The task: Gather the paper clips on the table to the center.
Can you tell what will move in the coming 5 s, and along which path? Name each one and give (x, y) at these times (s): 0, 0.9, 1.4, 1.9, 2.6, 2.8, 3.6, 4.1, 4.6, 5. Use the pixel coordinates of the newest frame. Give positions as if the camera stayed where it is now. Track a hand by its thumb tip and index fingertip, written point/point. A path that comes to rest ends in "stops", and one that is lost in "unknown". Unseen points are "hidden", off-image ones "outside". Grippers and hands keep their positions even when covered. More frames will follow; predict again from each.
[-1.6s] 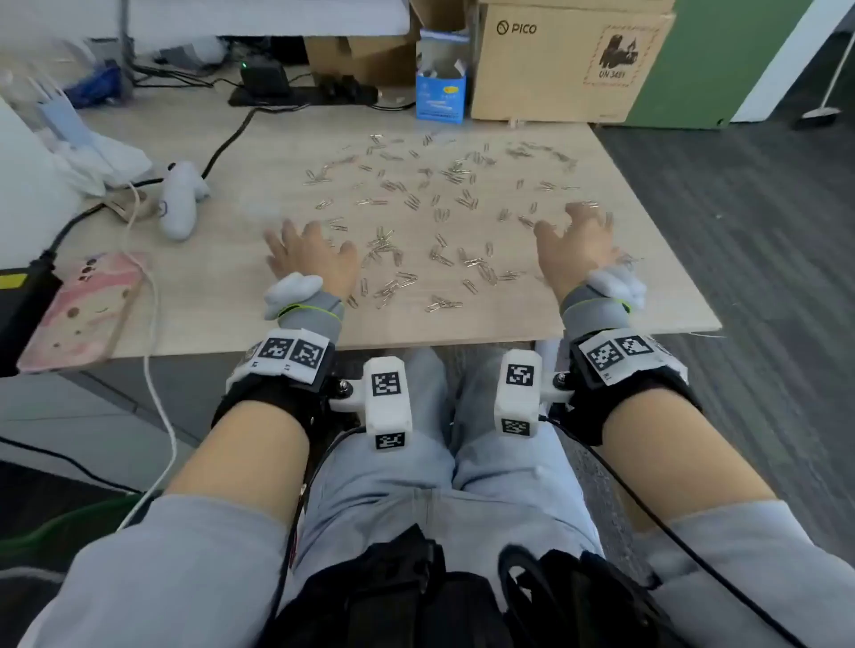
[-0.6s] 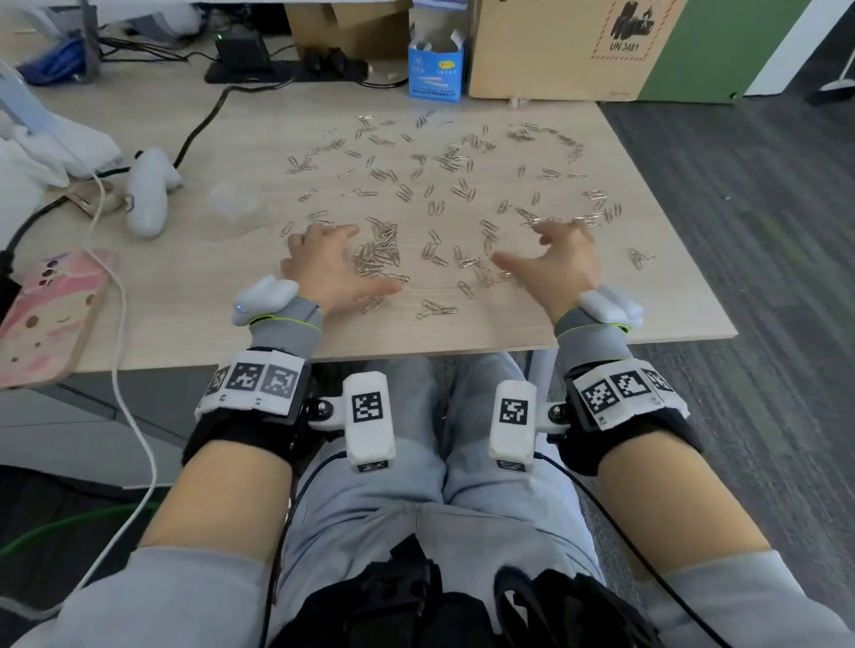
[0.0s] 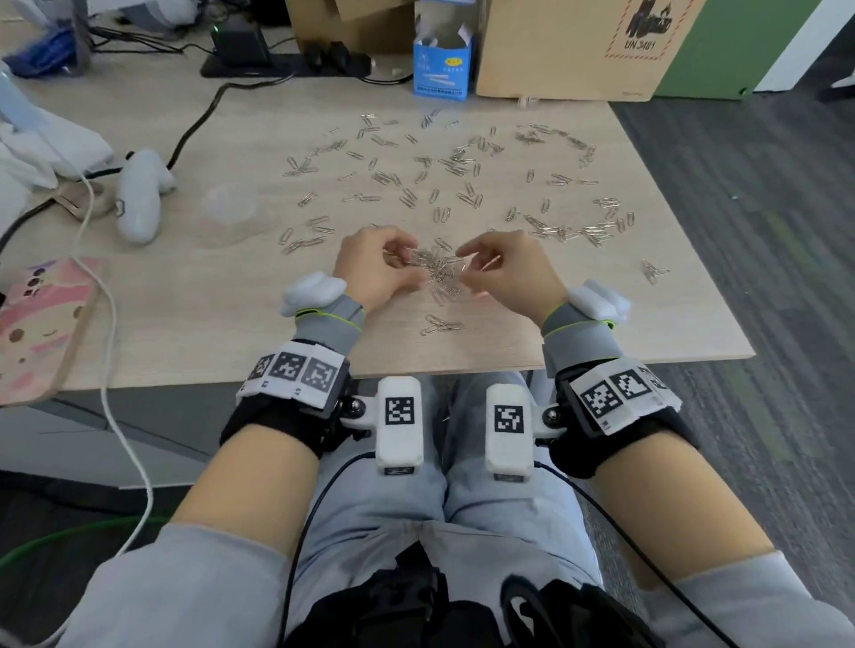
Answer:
silver paper clips: (444, 247) (443, 210) (457, 222) (444, 215) (447, 203) (447, 205) (447, 194) (448, 176) (449, 162) (449, 164)
left hand: (430, 275)/(416, 245) (355, 198)/(363, 180) (388, 229)/(357, 207) (388, 270)/(362, 218) (356, 190)/(337, 169) (361, 200)/(320, 176) (366, 165)/(329, 143) (402, 129)/(380, 109) (429, 144)/(423, 125) (438, 122)/(431, 105)
right hand: (464, 280)/(458, 264) (533, 195)/(535, 188) (530, 226)/(575, 214) (495, 236)/(536, 217) (554, 195)/(594, 177) (542, 196)/(591, 183) (498, 168)/(534, 152) (523, 139)/(566, 124) (471, 149)/(491, 135) (465, 132)/(483, 112)

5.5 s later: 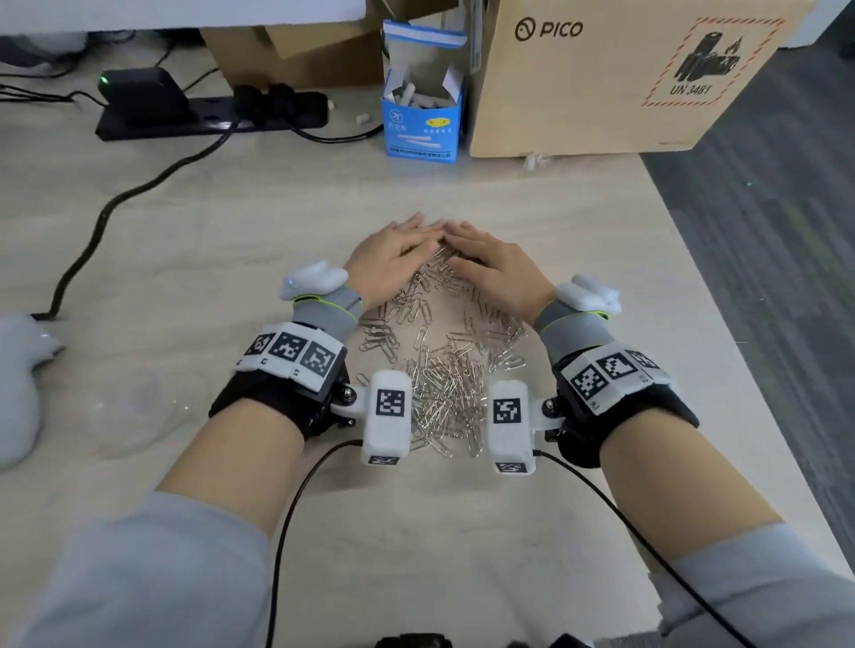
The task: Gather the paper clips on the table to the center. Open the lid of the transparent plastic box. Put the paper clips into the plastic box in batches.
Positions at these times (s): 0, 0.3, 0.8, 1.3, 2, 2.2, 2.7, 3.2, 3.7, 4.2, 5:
silver paper clips: (444, 361) (437, 372) (428, 385) (436, 383) (415, 381) (420, 407) stops
round transparent plastic box with lid: (134, 408) (134, 408) (134, 408) (134, 408) (134, 408) (130, 399) (251, 406) (330, 407) (337, 430) (295, 421) (299, 383)
left hand: (432, 242)/(445, 227) (443, 305)/(441, 302) (398, 322)/(393, 283) (397, 402)/(359, 340) (292, 374)/(267, 328) (204, 400)/(173, 349) (291, 431)/(252, 361) (376, 467)/(327, 353) (361, 497)/(342, 427) (317, 466)/(302, 396) (313, 440)/(296, 365)
right hand: (450, 262)/(445, 231) (453, 319)/(442, 286) (461, 361)/(452, 331) (486, 391)/(517, 341) (413, 392)/(436, 361) (380, 399)/(388, 386) (358, 410)/(352, 389) (311, 438)/(344, 372) (318, 470)/(331, 418) (317, 361)/(332, 385) (331, 344)/(327, 313)

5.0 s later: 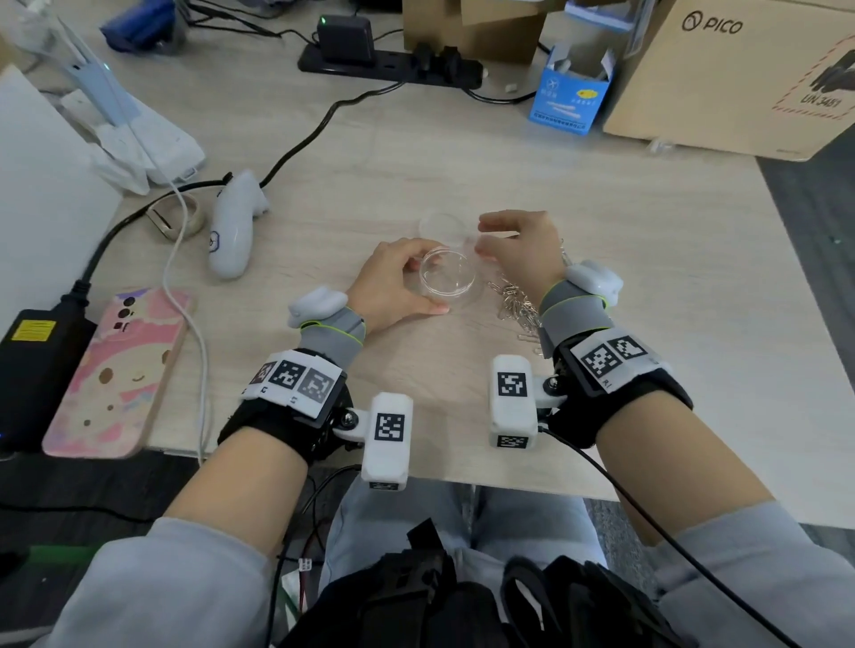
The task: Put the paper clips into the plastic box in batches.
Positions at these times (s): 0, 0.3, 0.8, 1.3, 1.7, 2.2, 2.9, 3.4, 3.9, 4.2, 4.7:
silver paper clips: (518, 302) (518, 302) (566, 303) (558, 304) (552, 305) (563, 310) (566, 316) (576, 318) (585, 320) (565, 311) (558, 309)
round transparent plastic box with lid: (446, 270) (454, 277) (485, 270) stops
left hand: (451, 314)/(446, 256) (468, 317)/(452, 238) (575, 346)/(575, 276) (560, 292)/(559, 277) (584, 267)/(578, 254) (631, 254)/(627, 230) (591, 282)/(590, 272) (651, 290)/(670, 277) (630, 341)/(616, 311) (579, 342)/(581, 285) (570, 279)/(570, 267)
right hand: (480, 244)/(477, 222) (540, 256)/(526, 240) (617, 296)/(609, 273) (614, 305)/(604, 287) (625, 275)/(614, 270) (642, 266)/(623, 266) (650, 281)/(625, 281) (648, 267)/(640, 259) (676, 295)/(660, 287) (650, 289)/(630, 278) (640, 279)/(610, 271)

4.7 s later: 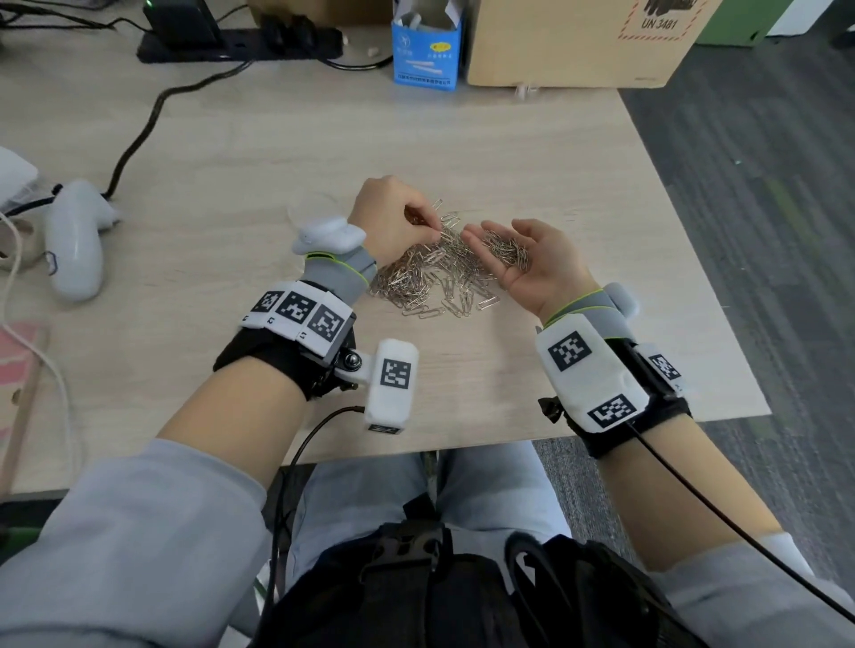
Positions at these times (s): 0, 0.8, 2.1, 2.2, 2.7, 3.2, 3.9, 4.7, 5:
silver paper clips: (438, 269) (413, 263) (396, 285) (396, 285) (396, 285) (445, 266) (433, 274) (461, 266) (449, 277)
round transparent plastic box with lid: (310, 224) (310, 224) (321, 242) (319, 243) (302, 262) (309, 250) stops
left hand: (441, 237)/(440, 225) (388, 199)/(383, 192) (372, 271)/(344, 221) (371, 272)/(340, 224) (352, 284)/(326, 227) (437, 332)/(438, 236) (448, 241)/(445, 226) (488, 298)/(470, 234) (462, 255)/(462, 238)
right hand: (505, 224)/(480, 222) (429, 211)/(410, 208) (354, 175)/(324, 216) (359, 182)/(325, 214) (407, 219)/(397, 223) (499, 239)/(487, 232) (500, 240)/(480, 238) (531, 230)/(508, 228) (532, 235)/(506, 234)

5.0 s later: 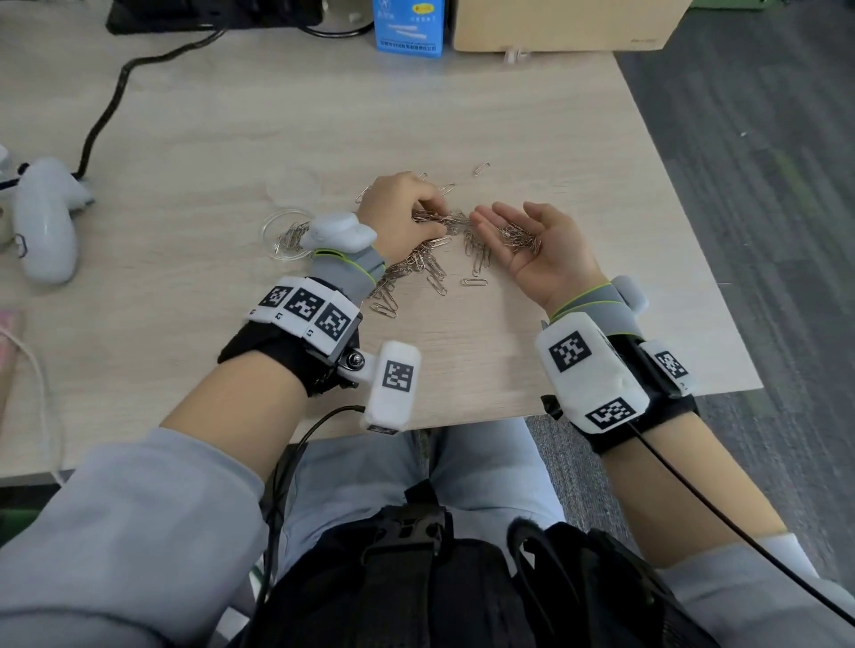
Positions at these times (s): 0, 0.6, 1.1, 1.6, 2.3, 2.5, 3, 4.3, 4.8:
silver paper clips: (434, 254) (421, 253) (434, 253) (410, 262) (417, 258) (415, 256) (389, 260) (298, 274) (312, 298)
left hand: (447, 230)/(447, 213) (481, 206)/(484, 190) (481, 212)/(478, 198) (446, 264)/(439, 241) (411, 246)/(411, 233) (415, 229)/(415, 215) (451, 223)/(460, 205) (323, 259)/(315, 195) (330, 264)/(306, 202)
right hand: (519, 207)/(491, 207) (486, 198)/(458, 196) (521, 202)/(497, 198) (522, 216)/(476, 216) (504, 224)/(472, 219) (498, 218)/(466, 214) (441, 207)/(418, 188) (319, 175)/(302, 192) (305, 163)/(278, 202)

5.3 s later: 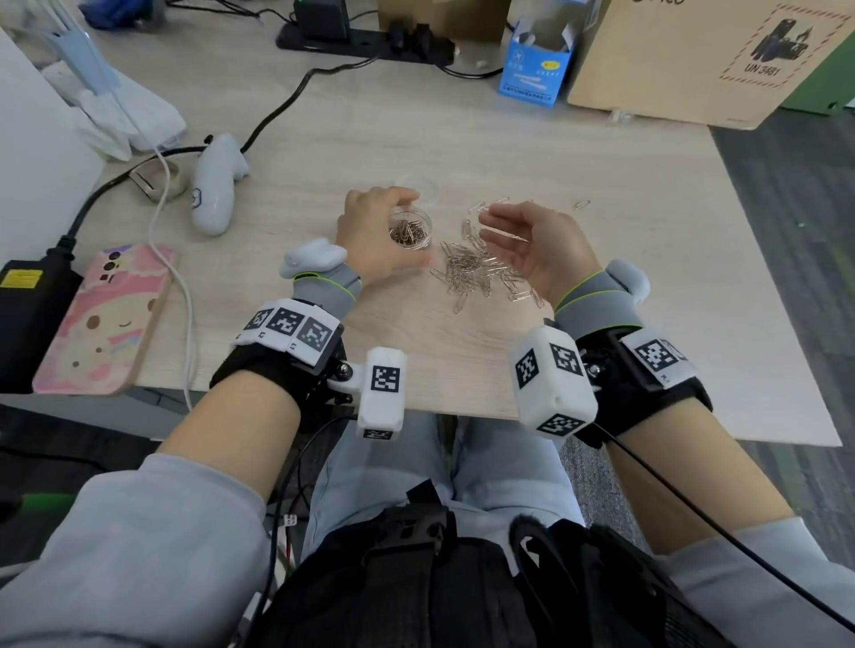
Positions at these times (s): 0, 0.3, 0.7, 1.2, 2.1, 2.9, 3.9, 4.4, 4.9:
silver paper clips: (476, 269) (476, 269) (529, 281) (551, 278) (557, 260) (583, 245) (542, 257) (556, 247) (546, 247)
left hand: (449, 259)/(423, 202) (458, 259)/(466, 227) (469, 298)/(458, 274) (529, 301)/(516, 223) (561, 226)/(558, 215) (579, 231)/(580, 215) (533, 241)/(530, 233) (591, 237)/(591, 225) (533, 290)/(503, 219)
right hand: (504, 212)/(491, 212) (559, 245)/(556, 228) (535, 296)/(555, 267) (567, 268)/(569, 248) (586, 237)/(566, 233) (616, 225)/(613, 220) (605, 239)/(593, 234) (576, 221)/(563, 210) (573, 228)/(560, 221)

